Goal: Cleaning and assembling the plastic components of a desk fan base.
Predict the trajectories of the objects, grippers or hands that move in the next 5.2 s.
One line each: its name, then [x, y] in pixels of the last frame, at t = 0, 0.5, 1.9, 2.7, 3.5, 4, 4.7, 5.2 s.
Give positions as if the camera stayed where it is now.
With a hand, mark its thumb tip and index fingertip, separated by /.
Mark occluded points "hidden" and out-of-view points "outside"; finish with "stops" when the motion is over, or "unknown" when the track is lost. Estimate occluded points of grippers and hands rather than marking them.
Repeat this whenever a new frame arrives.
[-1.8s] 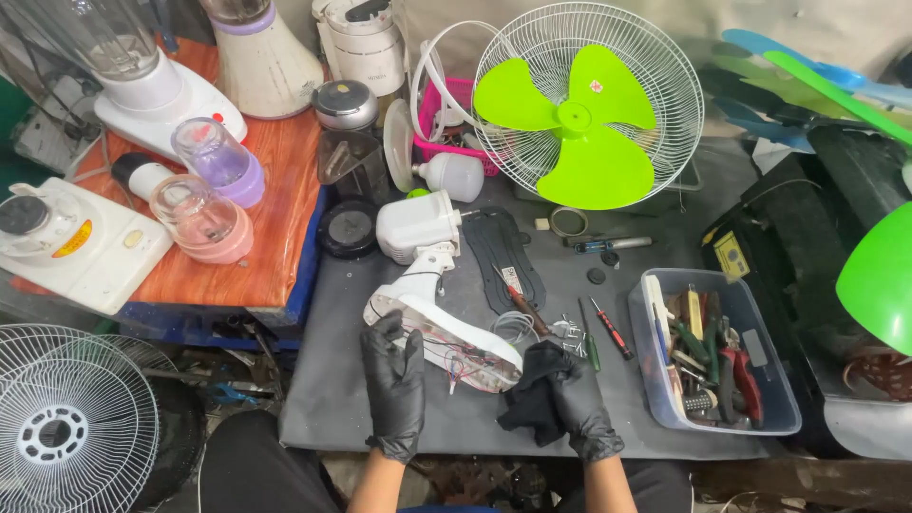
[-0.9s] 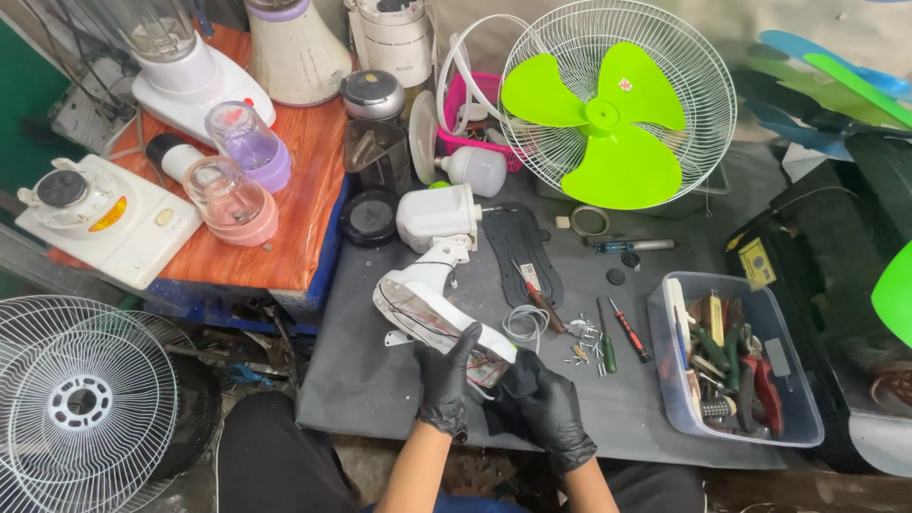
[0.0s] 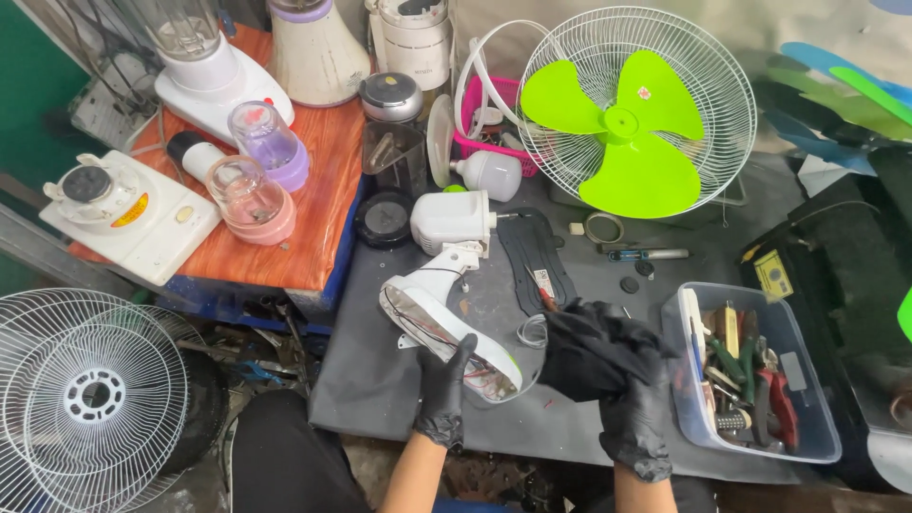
white fan base with motor housing: [440, 302] [434, 291] [438, 274] [443, 273] [442, 275] [444, 271] [430, 284] [436, 283]
black cloth: [584, 353] [468, 338] [401, 296] [383, 294] [408, 299] [382, 295] [420, 287] [424, 296]
left hand: [470, 337]/[436, 334] [426, 347]/[466, 332] [428, 324]/[457, 304] [424, 350]/[449, 326] [425, 346]/[445, 328] [425, 346]/[440, 330] [435, 347]/[443, 336] [448, 344]/[452, 337]
right hand: [526, 345]/[532, 341] [470, 357]/[451, 315] [381, 319]/[370, 288] [371, 319]/[363, 287] [409, 336]/[404, 308] [356, 295]/[368, 280] [414, 332]/[421, 303] [413, 336]/[425, 302]

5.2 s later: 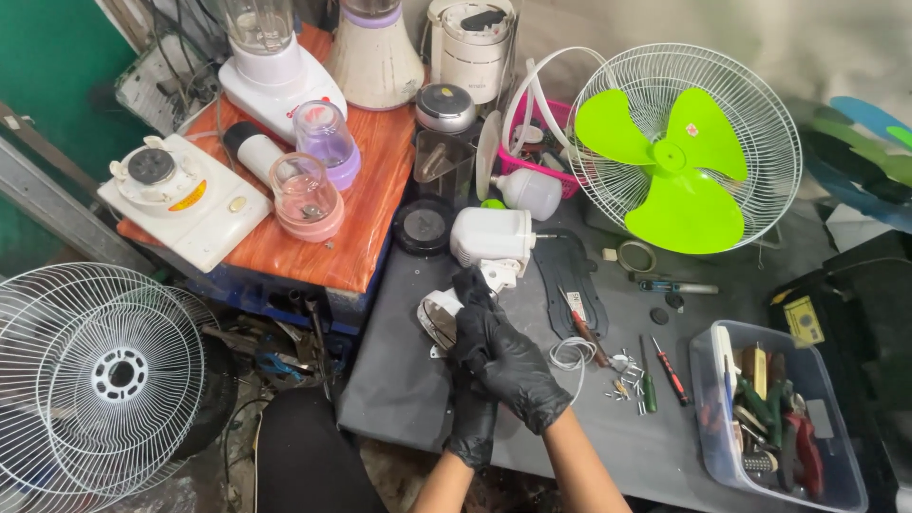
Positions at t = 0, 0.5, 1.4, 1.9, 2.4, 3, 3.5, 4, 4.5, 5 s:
black cloth: [473, 311] [462, 308] [485, 335] [524, 363] [540, 381] [539, 388] [533, 381] [488, 324] [506, 338] [476, 328]
left hand: [486, 360]/[488, 352] [495, 364]/[492, 359] [488, 361]/[477, 338] [512, 361]/[476, 337] [509, 363]/[474, 326] [504, 367]/[459, 341] [507, 365]/[471, 339] [483, 355]/[471, 328] [448, 356]/[478, 327] [484, 378]/[466, 334]
right hand: [461, 349]/[471, 316] [451, 331]/[452, 294] [486, 345]/[480, 309] [526, 360]/[516, 362] [551, 370]/[540, 355] [555, 375]/[551, 357] [552, 373]/[542, 367] [479, 349]/[488, 349] [497, 376]/[505, 353] [488, 367]/[486, 318]

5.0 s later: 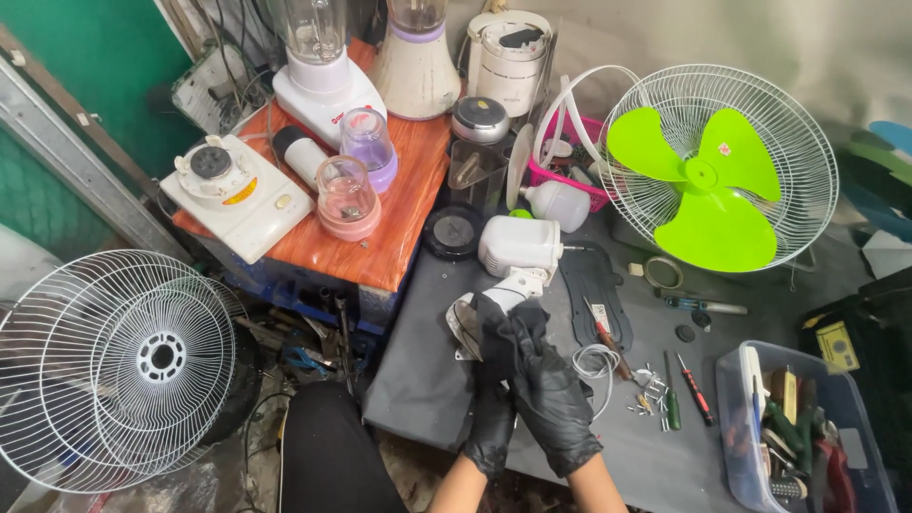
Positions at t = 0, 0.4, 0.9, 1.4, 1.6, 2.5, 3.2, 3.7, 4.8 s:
white fan base with motor housing: [499, 299] [498, 295] [497, 300] [506, 292] [503, 294] [530, 316] [539, 314] [539, 316] [539, 305]
black cloth: [506, 331] [504, 327] [532, 353] [493, 315] [513, 329] [569, 392] [574, 396] [593, 371] [549, 324]
left hand: [512, 380]/[494, 337] [532, 399]/[485, 364] [536, 423]/[498, 387] [535, 396]/[498, 361] [540, 380]/[503, 342] [531, 369]/[513, 334] [537, 337]/[502, 299] [531, 347]/[502, 298] [525, 318]/[504, 279]
right hand: [515, 370]/[516, 321] [501, 356]/[506, 323] [536, 374]/[528, 350] [481, 338]/[478, 304] [517, 355]/[511, 323] [579, 394]/[571, 399] [583, 393]/[574, 406] [597, 391]/[606, 352] [526, 346]/[532, 317]

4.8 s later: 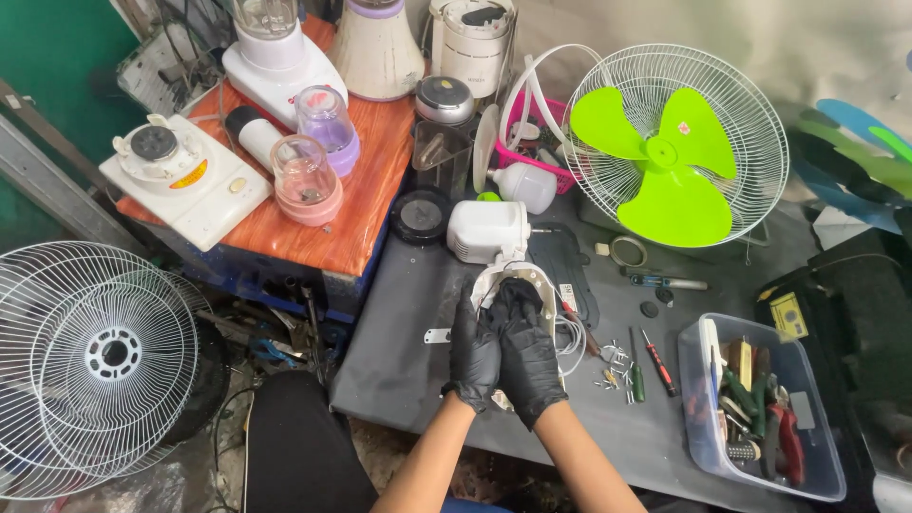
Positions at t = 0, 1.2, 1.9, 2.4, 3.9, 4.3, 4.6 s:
black cloth: [514, 302] [518, 294] [519, 297] [522, 309] [530, 313] [522, 303] [522, 306]
left hand: [492, 298]/[470, 259] [492, 295]/[485, 264] [494, 295]/[489, 266] [486, 319]/[494, 272] [499, 313]/[498, 271] [496, 308]/[498, 270] [494, 307]/[497, 267]
right hand: [492, 325]/[498, 296] [483, 322]/[486, 285] [483, 329]/[494, 289] [485, 351]/[506, 301] [496, 345]/[505, 301] [482, 334]/[499, 292] [486, 345]/[499, 302]

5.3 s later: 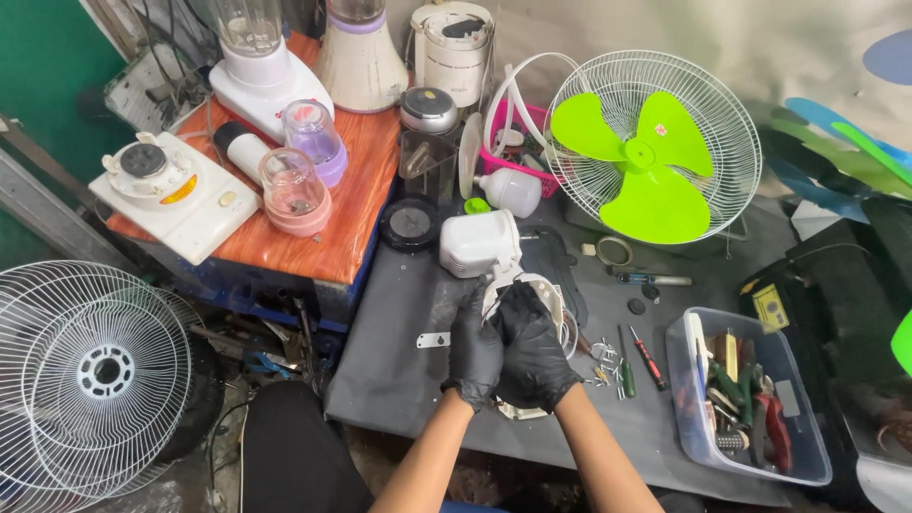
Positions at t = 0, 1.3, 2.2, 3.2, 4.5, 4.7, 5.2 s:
left hand: [489, 308]/[492, 271] [488, 318]/[489, 279] [490, 312]/[491, 277] [487, 316]/[491, 280] [499, 319]/[492, 282] [505, 315]/[498, 284] [508, 308]/[498, 283]
right hand: [480, 342]/[496, 293] [481, 365]/[489, 319] [477, 370]/[485, 314] [484, 369]/[503, 303] [483, 350]/[498, 300] [491, 351]/[508, 298] [480, 363]/[494, 319]

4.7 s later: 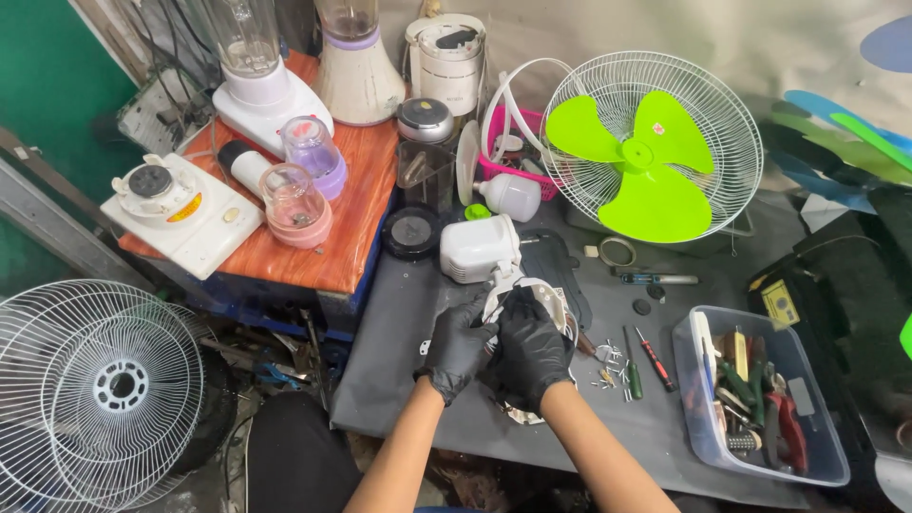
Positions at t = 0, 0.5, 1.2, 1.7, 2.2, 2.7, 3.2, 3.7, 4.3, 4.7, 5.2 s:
black cloth: [519, 308] [515, 308] [509, 309] [512, 307] [513, 309] [507, 320] [510, 311] [516, 311] [513, 317] [516, 310] [509, 324]
left hand: [502, 318]/[495, 288] [505, 311]/[495, 287] [491, 305]/[485, 287] [495, 309]/[492, 292] [497, 312]/[493, 294] [492, 326]/[493, 289] [494, 324]/[492, 289] [494, 326]/[494, 283] [499, 317]/[494, 287] [502, 312]/[496, 286] [484, 326]/[491, 292]
right hand: [491, 355]/[507, 302] [481, 367]/[494, 323] [471, 364]/[485, 314] [475, 340]/[493, 310] [475, 364]/[493, 303] [498, 353]/[505, 301] [491, 354]/[498, 300] [480, 364]/[504, 308] [470, 381]/[489, 318] [478, 375]/[499, 315] [502, 357]/[505, 314]

